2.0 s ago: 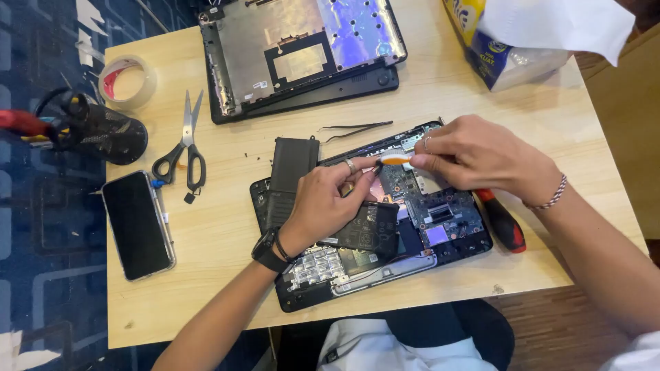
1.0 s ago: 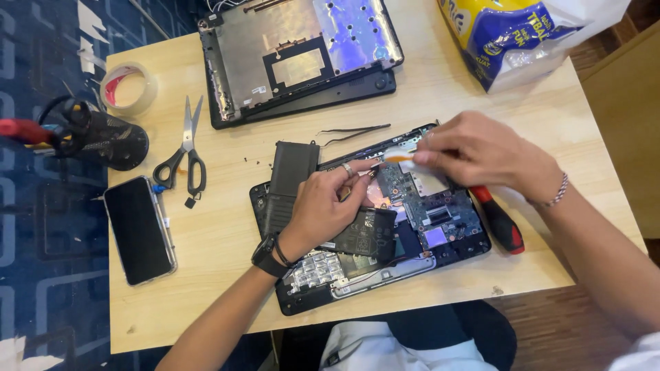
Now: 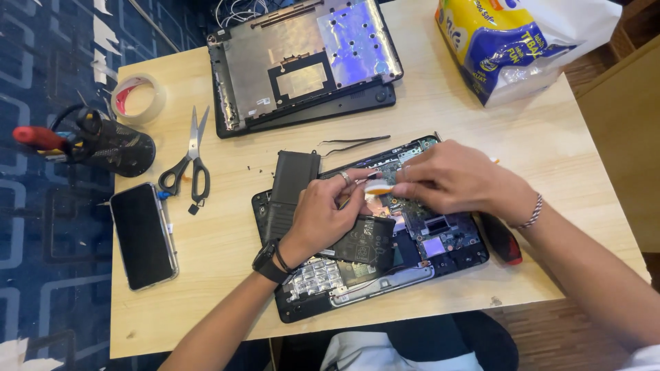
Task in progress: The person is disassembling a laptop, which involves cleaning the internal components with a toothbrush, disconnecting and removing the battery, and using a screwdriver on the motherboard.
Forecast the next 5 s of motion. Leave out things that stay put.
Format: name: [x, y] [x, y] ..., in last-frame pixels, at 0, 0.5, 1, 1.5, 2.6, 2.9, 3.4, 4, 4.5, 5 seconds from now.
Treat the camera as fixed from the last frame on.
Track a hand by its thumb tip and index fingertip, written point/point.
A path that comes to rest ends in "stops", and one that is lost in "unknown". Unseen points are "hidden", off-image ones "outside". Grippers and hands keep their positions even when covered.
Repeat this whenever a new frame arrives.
orange and white toothbrush: [385, 189] [405, 154] [382, 174] [411, 154] [406, 172] [410, 168] [397, 187] [391, 188] [401, 180] [397, 183]
left hand: [362, 191]/[375, 175] [362, 192]/[379, 176] [363, 186]/[371, 179] [362, 188]/[380, 179] [367, 191]/[377, 179] [373, 198]/[377, 179] [368, 197]/[380, 182] [368, 195]/[380, 184] [374, 197]/[385, 189] [375, 197]/[385, 189]
right hand: [391, 188]/[421, 195] [413, 153]/[439, 172] [393, 181]/[389, 173] [423, 152]/[418, 152] [411, 166]/[418, 173] [417, 165]/[422, 173] [403, 178]/[400, 192] [398, 184]/[394, 195] [410, 177]/[400, 182] [404, 180]/[396, 186]

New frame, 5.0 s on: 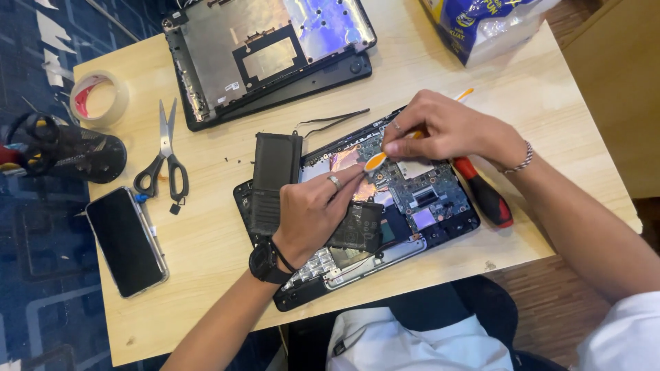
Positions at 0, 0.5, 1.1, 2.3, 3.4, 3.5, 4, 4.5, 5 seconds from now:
orange and white toothbrush: [381, 158] [380, 162] [377, 163] [382, 139] [388, 149] [379, 172] [378, 160] [382, 159] [366, 186]
left hand: [358, 174]/[368, 165] [354, 176]/[360, 171] [349, 172]/[355, 175] [340, 168]/[350, 178] [345, 177]/[350, 186] [346, 176]/[349, 187] [346, 177]/[342, 196] stops
right hand: [388, 153]/[380, 161] [386, 151]/[384, 164] [382, 159]/[386, 166] [387, 135]/[397, 136] [393, 145]/[403, 146] [383, 165]/[390, 168] [386, 157]/[392, 157] [392, 157]/[395, 160] [372, 179]/[377, 184]

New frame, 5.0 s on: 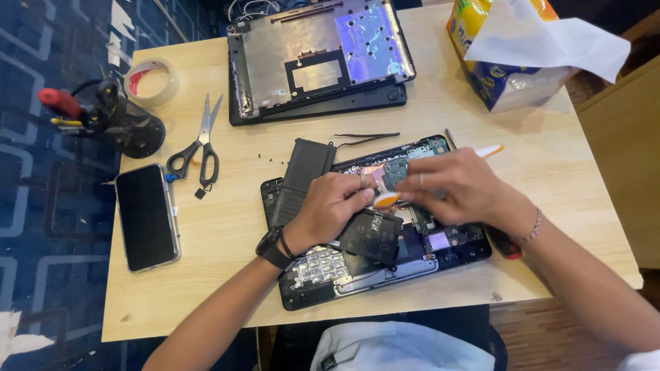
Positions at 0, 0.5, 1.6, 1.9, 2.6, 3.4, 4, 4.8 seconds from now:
orange and white toothbrush: [392, 199] [411, 168] [395, 193] [391, 181] [389, 184] [382, 178] [388, 190] [389, 202]
right hand: [399, 193]/[401, 199] [416, 163]/[416, 175] [401, 185]/[400, 193] [396, 174]/[397, 185] [394, 176]/[398, 187] [394, 172]/[384, 176] [402, 185]/[393, 191] [402, 197]/[392, 201]

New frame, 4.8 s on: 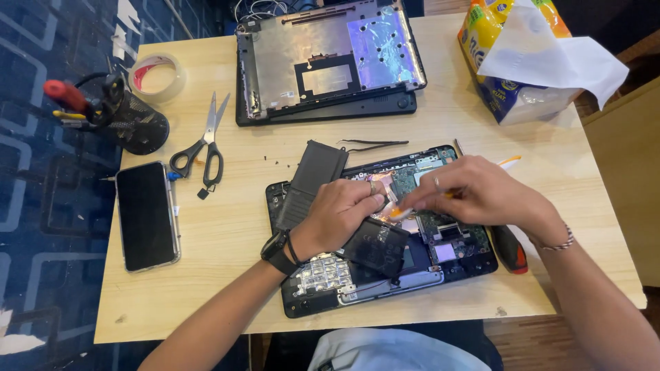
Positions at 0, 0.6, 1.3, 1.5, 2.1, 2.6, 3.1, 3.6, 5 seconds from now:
orange and white toothbrush: [398, 211] [403, 215] [422, 161] [407, 175] [417, 189] [422, 186] [429, 173] [409, 211] [415, 216]
black L-shaped laptop battery: [364, 241] [363, 241] [364, 244] [373, 241] [384, 242] [384, 243] [381, 242] [374, 242] [373, 242]
left hand: [383, 194]/[373, 216] [380, 193]/[369, 216] [386, 194]/[386, 195] [397, 207]/[394, 200] [385, 206]/[407, 204] [401, 214]/[412, 190] [397, 214]/[411, 187] [398, 215]/[398, 205] [400, 214]/[403, 205]
right hand: [411, 206]/[402, 210] [413, 203]/[404, 208] [436, 162]/[424, 156] [420, 173]/[407, 166] [424, 181]/[416, 185] [435, 186]/[424, 182] [442, 172]/[431, 168] [427, 205]/[415, 206] [423, 214]/[418, 217]

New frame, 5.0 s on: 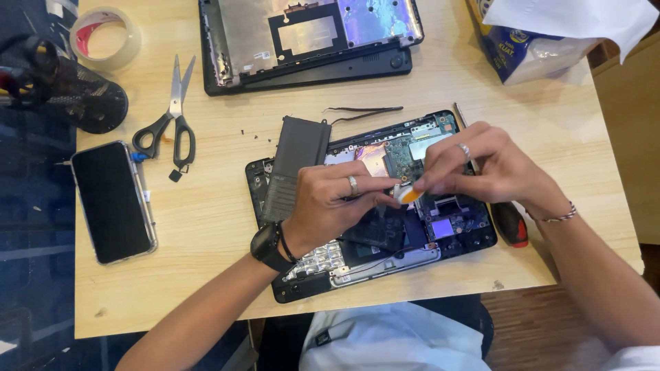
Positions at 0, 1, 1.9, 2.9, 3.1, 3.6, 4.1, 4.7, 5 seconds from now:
orange and white toothbrush: [411, 194] [401, 195] [405, 183] [423, 144] [419, 140] [407, 154] [402, 164] [414, 160] [477, 145]
black L-shaped laptop battery: [366, 224] [366, 227] [366, 223] [363, 219] [359, 220] [354, 220] [354, 218] [361, 215] [355, 217]
left hand: [395, 191]/[398, 182] [391, 190]/[396, 184] [390, 185]/[390, 175] [381, 168]/[388, 162] [382, 172]/[388, 166] [353, 210]/[366, 168] [349, 199]/[334, 188] [357, 224]/[357, 170] [355, 252]/[379, 152]
right hand: [421, 190]/[415, 194] [411, 191]/[408, 198] [412, 182]/[411, 184] [433, 145]/[423, 139] [427, 142]/[417, 133] [396, 173]/[399, 155] [397, 171]/[393, 160] [405, 168]/[402, 157] [432, 141]/[439, 138]

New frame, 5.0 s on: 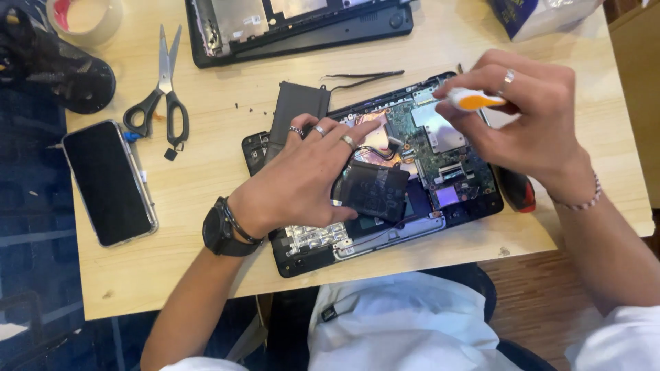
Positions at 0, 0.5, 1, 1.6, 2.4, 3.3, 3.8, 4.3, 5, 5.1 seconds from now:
orange and white toothbrush: [483, 101] [453, 125] [428, 146] [478, 205] [537, 38] [470, 114] [500, 104] [544, 93] [493, 155] [515, 133]
black L-shaped laptop battery: [356, 188] [358, 187] [345, 176] [344, 179] [352, 98] [394, 105] [402, 127] [410, 131] [409, 141] [409, 141]
left hand: [357, 223]/[378, 118] [358, 223]/[366, 151] [358, 213]/[357, 132] [313, 205]/[346, 100] [316, 107]/[338, 77] [376, 185]/[384, 142] [383, 159]/[399, 161] [388, 167]/[413, 180] [385, 189]/[419, 186] [387, 192]/[421, 187]
right hand: [434, 99]/[442, 96] outside [400, 173]/[398, 143] [448, 183]/[402, 151] [456, 45]/[491, 66] [482, 125]/[490, 127] [511, 112]/[531, 126] [556, 106]/[566, 113] [525, 149]/[539, 165] [534, 144]/[548, 155]

